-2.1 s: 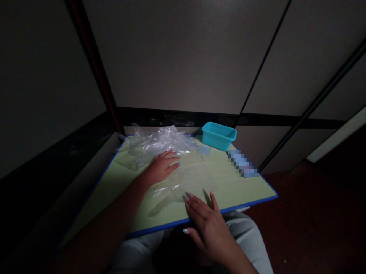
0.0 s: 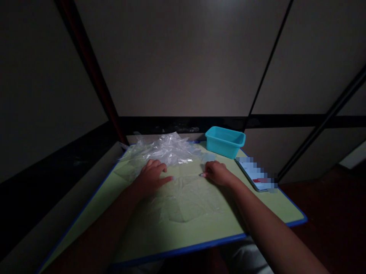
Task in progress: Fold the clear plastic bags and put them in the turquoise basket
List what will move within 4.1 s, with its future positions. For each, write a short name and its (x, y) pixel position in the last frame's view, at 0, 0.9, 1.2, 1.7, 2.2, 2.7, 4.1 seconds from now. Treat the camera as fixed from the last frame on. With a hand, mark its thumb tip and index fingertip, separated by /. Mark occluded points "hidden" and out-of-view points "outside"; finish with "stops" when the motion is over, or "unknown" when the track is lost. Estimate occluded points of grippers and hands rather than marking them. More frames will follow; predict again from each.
left hand: (172, 180)/(167, 174) (177, 179)/(172, 177) (179, 184)/(173, 177) (179, 185)/(172, 178) (172, 166)/(171, 170) (174, 167)/(174, 172) (163, 196)/(175, 193)
right hand: (203, 176)/(206, 173) (205, 177)/(208, 176) (206, 176)/(208, 175) (206, 173)/(210, 172) (211, 250)/(183, 233) (210, 266)/(176, 227) unknown

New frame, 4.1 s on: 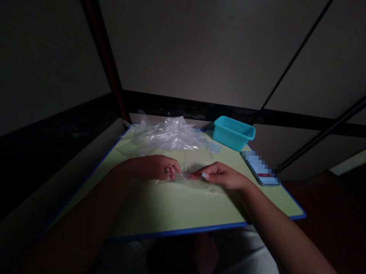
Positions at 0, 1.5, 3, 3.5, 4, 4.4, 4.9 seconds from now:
clear plastic bag: (186, 183) (192, 175) (193, 172) (193, 171) stops
left hand: (169, 178)/(181, 177) (181, 172)/(178, 175) (179, 168)/(177, 170) (180, 167)/(177, 170) (181, 165)/(178, 168) stops

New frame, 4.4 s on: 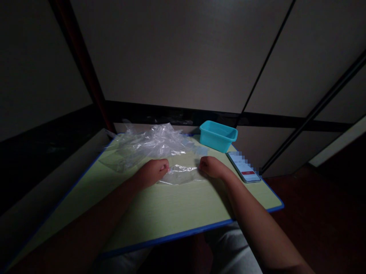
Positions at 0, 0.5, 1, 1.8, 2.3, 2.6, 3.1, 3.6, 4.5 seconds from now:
left hand: (168, 170)/(167, 173) (169, 170)/(166, 173) (167, 169)/(168, 166) (163, 169)/(174, 168) (170, 165)/(176, 158) (174, 178)/(185, 173) (174, 179)/(184, 172) (175, 179)/(184, 172) (176, 178)/(181, 168)
right hand: (202, 168)/(201, 169) (203, 168)/(201, 169) (204, 168)/(201, 168) (204, 167)/(202, 168) (203, 168)/(202, 168) (202, 168)/(202, 169) (203, 167)/(203, 168) (203, 167)/(203, 171) (188, 166)/(188, 158)

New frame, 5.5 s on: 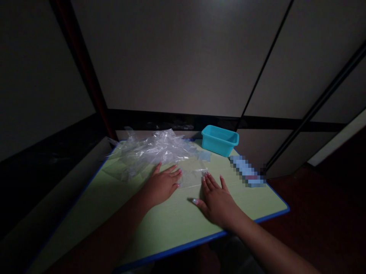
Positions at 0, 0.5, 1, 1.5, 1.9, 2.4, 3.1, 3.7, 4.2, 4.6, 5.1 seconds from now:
clear plastic bag: (186, 179) (186, 179) (183, 182) (182, 183) (178, 183) (185, 189) (184, 189) (187, 188) (188, 190) (186, 191) (184, 191)
left hand: (178, 184)/(185, 176) (181, 187)/(187, 178) (171, 170)/(169, 171) (170, 166)/(166, 174) (163, 163)/(161, 173) (169, 186)/(165, 186) (171, 189)/(167, 191) (179, 192)/(168, 191) (171, 208)/(180, 202) (170, 202)/(169, 204) (158, 206)/(159, 207)
right hand: (193, 200)/(202, 178) (193, 189)/(196, 168) (197, 181)/(197, 166) (194, 176)/(193, 159) (181, 189)/(177, 170) (190, 186)/(182, 169) stops

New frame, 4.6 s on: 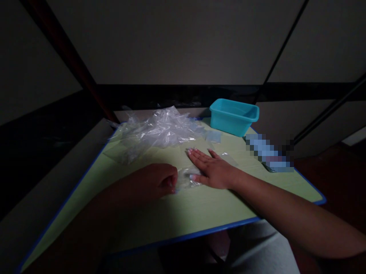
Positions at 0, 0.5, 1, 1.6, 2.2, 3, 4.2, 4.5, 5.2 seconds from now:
clear plastic bag: (190, 176) (188, 176) (188, 175) (187, 177) (188, 177) (194, 173) (182, 171) (183, 172) (191, 170)
left hand: (171, 189)/(170, 191) (159, 192)/(160, 192) (167, 185)/(166, 186) (166, 174)/(162, 180) (171, 187)/(161, 187) (189, 213)/(198, 182) (214, 207)/(207, 168) (211, 204)/(202, 170) (186, 172)/(186, 155)

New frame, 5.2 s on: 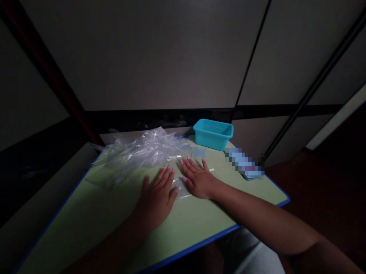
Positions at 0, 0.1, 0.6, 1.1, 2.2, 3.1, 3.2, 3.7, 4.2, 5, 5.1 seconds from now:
left hand: (174, 189)/(175, 173) (175, 191)/(175, 174) (178, 191)/(173, 173) (174, 185)/(167, 168) (173, 192)/(163, 173) (133, 152)/(133, 162) (118, 148)/(129, 165) (129, 155)/(142, 185) (109, 150)/(135, 157) (154, 169)/(147, 176) (158, 175)/(154, 178)
right hand: (184, 181)/(180, 164) (182, 182)/(178, 165) (201, 184)/(199, 166) (205, 181)/(203, 165) (203, 183)/(203, 167) (195, 151)/(197, 150) (193, 154)/(197, 156) (193, 156)/(195, 171) (191, 158)/(194, 166) (190, 170)/(192, 167) (191, 170)/(192, 167)

